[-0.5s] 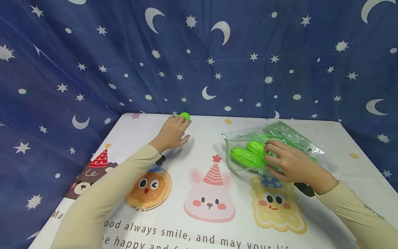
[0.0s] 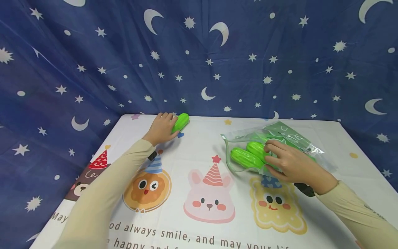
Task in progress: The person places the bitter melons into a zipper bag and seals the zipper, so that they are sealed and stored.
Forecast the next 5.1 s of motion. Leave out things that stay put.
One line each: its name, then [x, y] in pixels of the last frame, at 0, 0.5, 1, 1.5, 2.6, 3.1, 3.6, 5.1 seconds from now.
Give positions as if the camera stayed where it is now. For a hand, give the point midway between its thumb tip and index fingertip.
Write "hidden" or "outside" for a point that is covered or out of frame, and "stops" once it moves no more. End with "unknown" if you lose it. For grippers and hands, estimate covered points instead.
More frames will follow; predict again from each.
left hand: [177, 125] [175, 126] [174, 127] [174, 126] [176, 128] [176, 128] [178, 129] [167, 126]

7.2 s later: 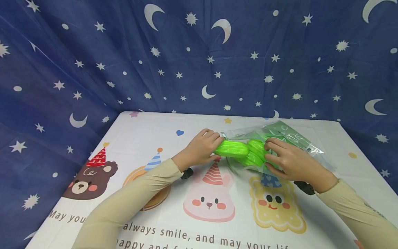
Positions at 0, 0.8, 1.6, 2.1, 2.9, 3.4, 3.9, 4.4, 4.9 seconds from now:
green toy bitter melon: [230, 149] [245, 147] [249, 148] stops
left hand: [221, 148] [232, 146] [234, 145] [237, 145] [234, 146] [236, 149] [223, 143] [222, 134] [222, 132]

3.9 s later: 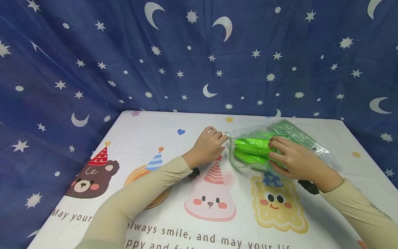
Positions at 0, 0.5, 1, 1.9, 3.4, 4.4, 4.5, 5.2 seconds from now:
clear zipper bag with green print: [279, 146] [279, 147] [279, 148] [277, 148] [269, 150] [265, 155] stops
left hand: [224, 142] [223, 133] [224, 131] [224, 133] [225, 134] [218, 135] [217, 135] [219, 139]
right hand: [269, 160] [268, 162] [266, 166] [252, 163] [250, 149] [233, 181] [232, 175] [227, 147]

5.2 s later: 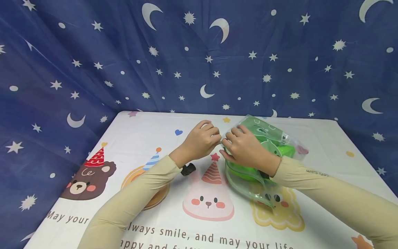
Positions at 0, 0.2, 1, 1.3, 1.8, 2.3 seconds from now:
clear zipper bag with green print: [261, 156] [261, 156] [263, 156] [263, 157] [259, 152] [256, 149]
right hand: [225, 146] [225, 146] [230, 151] [229, 153] [231, 158] [232, 164]

